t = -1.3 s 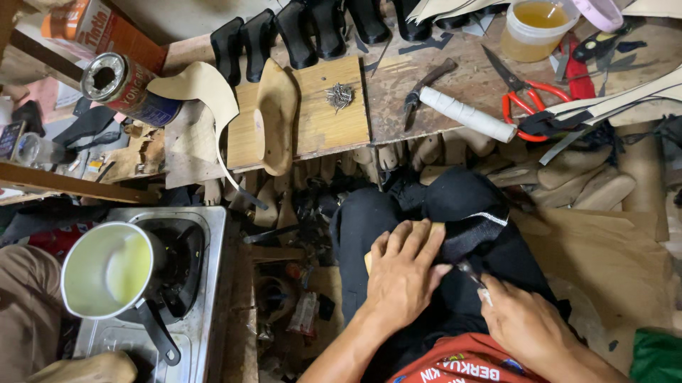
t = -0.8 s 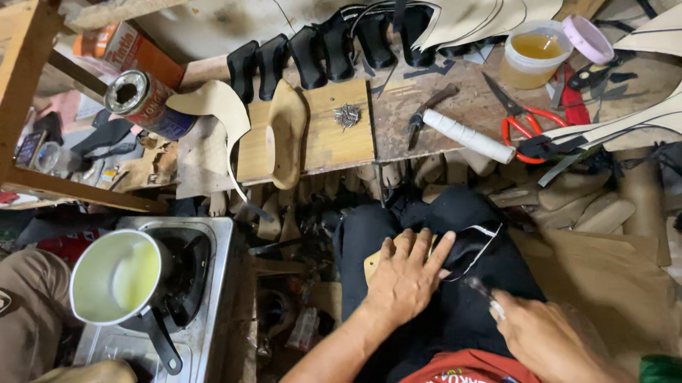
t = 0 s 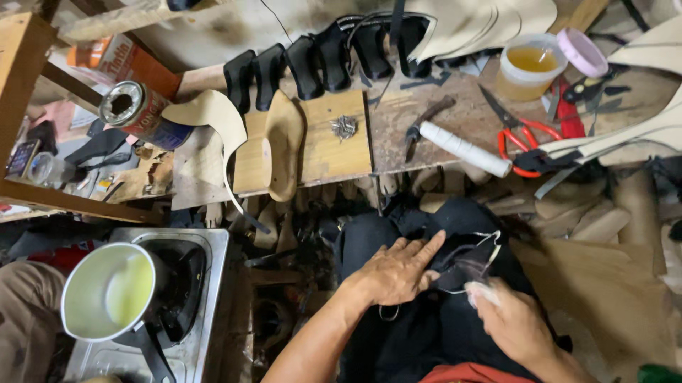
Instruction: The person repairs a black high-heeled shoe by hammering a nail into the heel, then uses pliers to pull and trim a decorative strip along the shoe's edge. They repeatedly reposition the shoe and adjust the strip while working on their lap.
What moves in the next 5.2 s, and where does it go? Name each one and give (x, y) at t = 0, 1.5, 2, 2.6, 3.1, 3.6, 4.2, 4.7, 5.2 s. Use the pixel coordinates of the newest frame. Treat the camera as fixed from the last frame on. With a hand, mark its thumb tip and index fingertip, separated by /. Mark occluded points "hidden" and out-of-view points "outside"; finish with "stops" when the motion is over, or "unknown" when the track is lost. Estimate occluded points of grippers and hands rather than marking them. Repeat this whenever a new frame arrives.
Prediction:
black shoe with sparkly trim on a wooden last: (452, 266) (420, 257) (437, 284) (414, 259) (422, 252) (431, 259) (427, 251) (433, 244) (438, 244)
lasting pliers with white-wrapped handles: (475, 290) (434, 317) (460, 348) (423, 307) (433, 309) (453, 320) (450, 306) (447, 299) (454, 301)
left hand: (431, 280)/(439, 232) (398, 294)/(393, 269) (410, 337)/(424, 313) (387, 295)/(390, 273) (404, 286)/(402, 259) (414, 302)/(413, 274) (403, 287)/(407, 262) (419, 278)/(416, 248) (419, 281)/(419, 248)
right hand: (481, 296)/(478, 293) (436, 328)/(424, 313) (463, 358)/(453, 337) (418, 311)/(421, 295) (432, 324)/(430, 307) (458, 324)/(441, 311) (443, 315)/(437, 303) (449, 310)/(446, 297) (457, 301)/(444, 303)

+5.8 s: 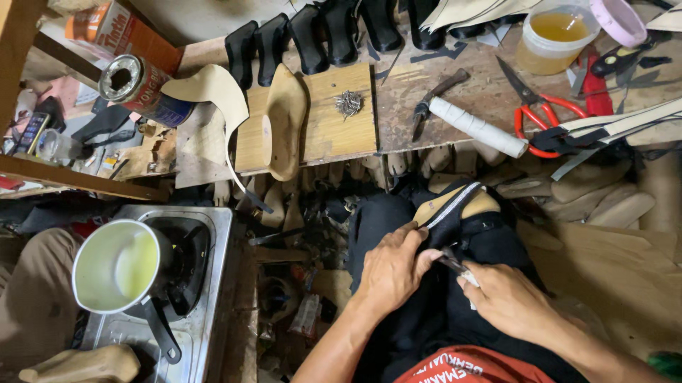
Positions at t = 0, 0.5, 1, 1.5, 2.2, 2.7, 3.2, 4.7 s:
black shoe with sparkly trim on a wooden last: (443, 224) (436, 228) (430, 225) (430, 226) (441, 240) (410, 240) (424, 248) (442, 281)
lasting pliers with white-wrapped handles: (464, 272) (457, 264) (448, 259) (463, 239) (534, 247) (531, 260) (529, 274) (495, 280)
left hand: (435, 254)/(422, 233) (413, 253)/(410, 226) (407, 250)/(405, 222) (405, 248)/(403, 219) (375, 255)/(359, 208) (358, 227)/(420, 217) (346, 234)/(387, 194) (458, 294)/(444, 242)
right hand: (464, 281)/(471, 283) (452, 270)/(456, 266) (448, 267)/(455, 267) (460, 243)/(463, 248) (509, 263)/(500, 243) (443, 308)/(463, 287) (479, 273)/(484, 257) (501, 295)/(475, 279)

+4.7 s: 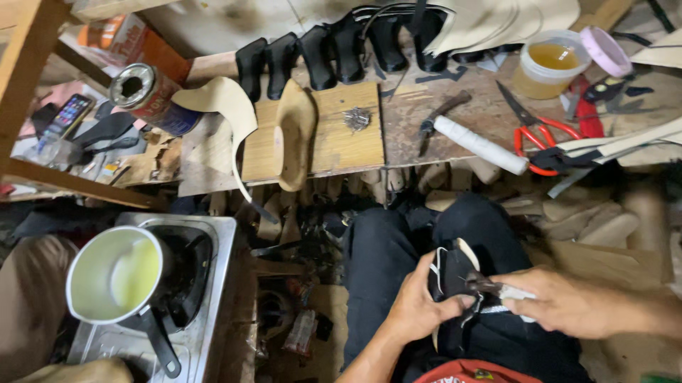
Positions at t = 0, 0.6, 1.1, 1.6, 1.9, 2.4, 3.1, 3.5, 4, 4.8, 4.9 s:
black shoe with sparkly trim on a wooden last: (454, 289) (428, 271) (433, 258) (436, 256) (436, 256) (422, 248) (458, 277) (492, 301) (489, 306) (421, 259) (419, 257)
lasting pliers with white-wrapped handles: (503, 290) (455, 255) (379, 113) (385, 100) (378, 80) (426, 171) (494, 266) (548, 297) (531, 296) (455, 248) (452, 246)
left hand: (471, 302)/(455, 252) (437, 277)/(423, 244) (442, 267)/(428, 236) (446, 267)/(431, 233) (444, 267)/(430, 233) (429, 246)/(408, 219) (471, 274)/(439, 229) (502, 316)/(481, 262) (500, 323)/(482, 270) (394, 250)/(405, 220) (393, 246)/(407, 223)
right hand: (510, 304)/(483, 290) (487, 258)/(474, 262) (403, 114)/(379, 109) (394, 96)/(390, 96) (399, 84)/(381, 71) (420, 175)/(422, 179) (502, 278)/(482, 266) (558, 312)/(555, 311) (544, 316)/(517, 277) (492, 267)/(449, 219) (493, 268)/(451, 219)

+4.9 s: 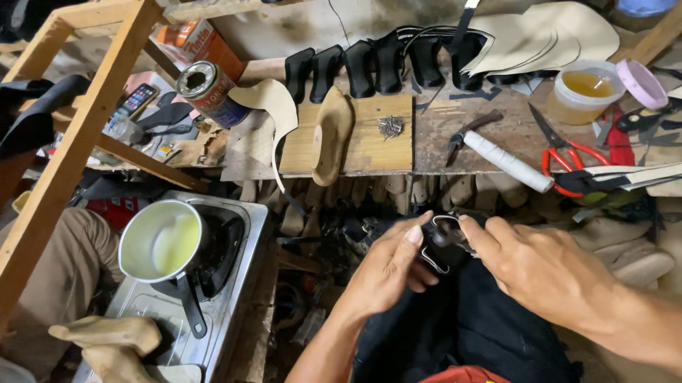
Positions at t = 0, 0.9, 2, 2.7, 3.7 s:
black shoe with sparkly trim on a wooden last: (437, 247) (457, 275) (452, 279) (453, 283) (460, 286)
lasting pliers with white-wrapped handles: (469, 243) (493, 292) (486, 289) (477, 312) (476, 335)
left hand: (414, 232)/(429, 217) (449, 276)/(446, 245) (448, 289)/(445, 254) (441, 296)/(440, 266) (450, 321)/(444, 289)
right hand: (505, 266)/(470, 218) (494, 310)/(476, 286) (513, 320)/(487, 271) (487, 332)/(472, 286) (486, 357)/(476, 310)

